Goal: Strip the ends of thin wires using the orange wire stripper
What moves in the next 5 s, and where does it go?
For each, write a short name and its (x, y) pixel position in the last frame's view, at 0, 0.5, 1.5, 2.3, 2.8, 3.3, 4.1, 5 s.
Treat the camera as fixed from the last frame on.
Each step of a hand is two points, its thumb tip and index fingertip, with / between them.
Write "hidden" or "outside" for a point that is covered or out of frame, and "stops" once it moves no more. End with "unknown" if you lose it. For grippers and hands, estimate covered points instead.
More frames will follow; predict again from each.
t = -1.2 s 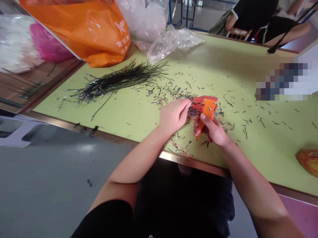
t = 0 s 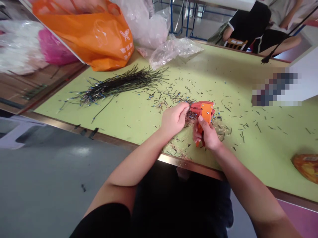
orange wire stripper: (204, 116) (242, 108) (212, 115) (214, 114) (213, 113) (203, 118) (201, 116) (203, 115)
thin black wire: (190, 107) (175, 97) (201, 115) (203, 116) (202, 115) (190, 105) stops
left hand: (187, 107)/(190, 109) (170, 96)/(173, 97) (197, 119)/(197, 122) (199, 122)/(200, 123) (197, 120)/(199, 122) (186, 108)/(188, 111) (185, 109)/(186, 110) (187, 107)/(188, 108)
right hand: (198, 115)/(197, 130) (242, 102)/(227, 111) (210, 116)/(191, 117) (214, 116)/(201, 121) (214, 114)/(199, 125) (210, 114)/(192, 131) (202, 114)/(194, 131) (202, 114)/(195, 131)

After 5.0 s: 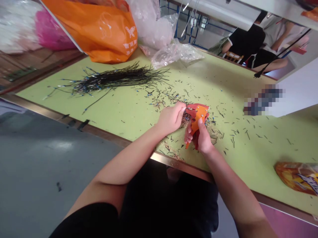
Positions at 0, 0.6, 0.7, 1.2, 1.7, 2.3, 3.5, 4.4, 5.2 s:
orange wire stripper: (199, 117) (205, 118) (201, 120) (199, 120) (200, 119) (233, 118) (207, 117) (209, 115) (200, 118)
thin black wire: (187, 108) (182, 104) (184, 104) (185, 105) (186, 107) (166, 91) (197, 116) (198, 115) (189, 107)
left hand: (184, 108)/(185, 110) (180, 105)/(182, 106) (180, 105)/(182, 106) (181, 106)/(183, 107) (182, 107)/(184, 108) (162, 93)/(167, 94) (192, 119)/(190, 125) (194, 120)/(193, 127) (184, 108)/(187, 110)
right hand: (199, 117)/(189, 132) (213, 112)/(196, 125) (206, 115)/(190, 129) (203, 116)/(189, 131) (201, 116)/(191, 133) (231, 114)/(217, 121) (206, 119)/(189, 120) (203, 118)/(190, 121) (210, 112)/(190, 128)

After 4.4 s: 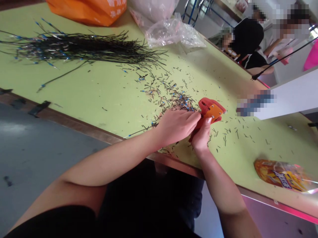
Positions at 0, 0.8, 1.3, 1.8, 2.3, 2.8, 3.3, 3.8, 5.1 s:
orange wire stripper: (210, 113) (203, 116) (201, 116) (199, 116) (197, 115) (198, 115) (197, 115) (197, 115) (233, 117)
thin black wire: (201, 112) (191, 102) (190, 102) (188, 101) (188, 101) (188, 102) (188, 102) (188, 103) (180, 91)
left hand: (196, 118)/(192, 124) (186, 103)/(187, 104) (185, 103)/(187, 104) (183, 102)/(184, 99) (184, 103)/(185, 100) (183, 103)/(184, 101) (184, 104)/(185, 102) (184, 103)/(185, 101) (175, 92)/(179, 89)
right hand: (204, 117)/(188, 117) (214, 111)/(189, 125) (210, 111)/(187, 124) (206, 112)/(185, 124) (205, 112)/(187, 124) (205, 112)/(186, 125) (201, 113)/(186, 126) (198, 112)/(188, 128) (236, 114)/(219, 118)

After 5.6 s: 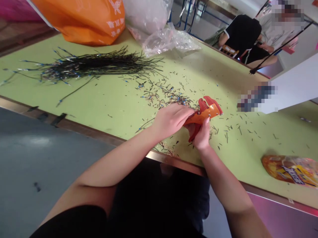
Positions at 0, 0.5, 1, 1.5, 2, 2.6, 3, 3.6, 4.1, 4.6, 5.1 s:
orange wire stripper: (205, 114) (210, 112) (208, 112) (208, 111) (198, 114) (196, 114) (195, 113) (195, 113) (197, 113) (240, 112) (196, 116)
thin black wire: (194, 112) (198, 113) (198, 113) (198, 114) (188, 104) (185, 102) (184, 102) (182, 102) (183, 100) (160, 84) (183, 99)
left hand: (190, 113)/(192, 113) (191, 117)/(197, 116) (191, 118)/(197, 119) (190, 118)/(197, 119) (184, 105)/(186, 104) (180, 102)/(183, 102) (180, 103)/(182, 104) (173, 106)/(182, 103) (173, 105)/(183, 103) (152, 80)/(158, 85) (177, 100)/(181, 102)
right hand: (209, 116)/(190, 114) (210, 115)/(194, 112) (207, 115)/(191, 115) (207, 114)/(192, 124) (207, 108)/(187, 123) (204, 109)/(186, 125) (197, 110)/(187, 126) (190, 113)/(187, 129) (194, 116)/(188, 130) (241, 109)/(225, 115) (201, 113)/(185, 126)

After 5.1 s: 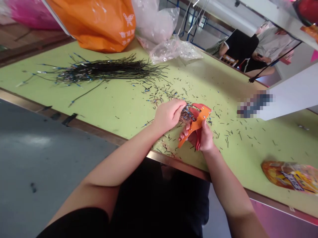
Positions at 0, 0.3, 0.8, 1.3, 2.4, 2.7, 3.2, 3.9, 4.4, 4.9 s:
orange wire stripper: (199, 120) (200, 120) (205, 123) (222, 116) (204, 119) (204, 119) (207, 117) (205, 116) (203, 116) (214, 125)
thin black wire: (187, 104) (187, 104) (189, 102) (179, 93) (185, 102) (186, 102) (184, 101) (181, 97) (183, 99) (177, 93)
left hand: (182, 104)/(185, 106) (183, 106)/(186, 107) (177, 109)/(189, 108) (173, 93)/(176, 95) (181, 104)/(184, 105) (181, 104)/(184, 105) (177, 106)/(182, 105) (176, 100)/(178, 101) (178, 103)/(181, 102) (167, 92)/(172, 95)
right hand: (204, 117)/(188, 129) (203, 116)/(192, 131) (199, 125)/(189, 131) (222, 115)/(211, 120) (203, 116)/(193, 126) (202, 115)/(192, 126) (203, 114)/(195, 127) (208, 112)/(193, 120) (203, 112)/(192, 122) (210, 123)/(200, 129)

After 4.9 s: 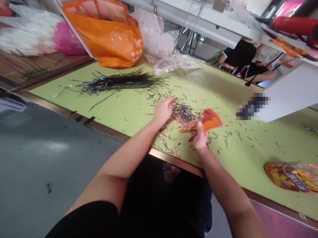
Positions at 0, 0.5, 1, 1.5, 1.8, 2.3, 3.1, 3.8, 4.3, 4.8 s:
orange wire stripper: (207, 124) (208, 118) (207, 119) (207, 119) (209, 119) (209, 118) (199, 117) (194, 119) stops
thin black wire: (177, 99) (181, 102) (190, 111) (191, 114) (194, 118) (194, 119) (187, 110) (185, 108) stops
left hand: (168, 97)/(172, 100) (177, 105)/(179, 105) (186, 114)/(188, 112) (186, 116)/(188, 117) (190, 122)/(193, 121) (190, 121)/(191, 122) (183, 110)/(185, 111) (180, 109)/(183, 110) stops
right hand: (203, 121)/(195, 128) (206, 116)/(195, 120) (207, 118)/(193, 120) (206, 119)/(193, 121) (207, 119)/(197, 118) (209, 118)/(196, 121) (205, 113)/(191, 125) (199, 115)/(186, 129) (196, 115)/(187, 130) (196, 114)/(189, 130)

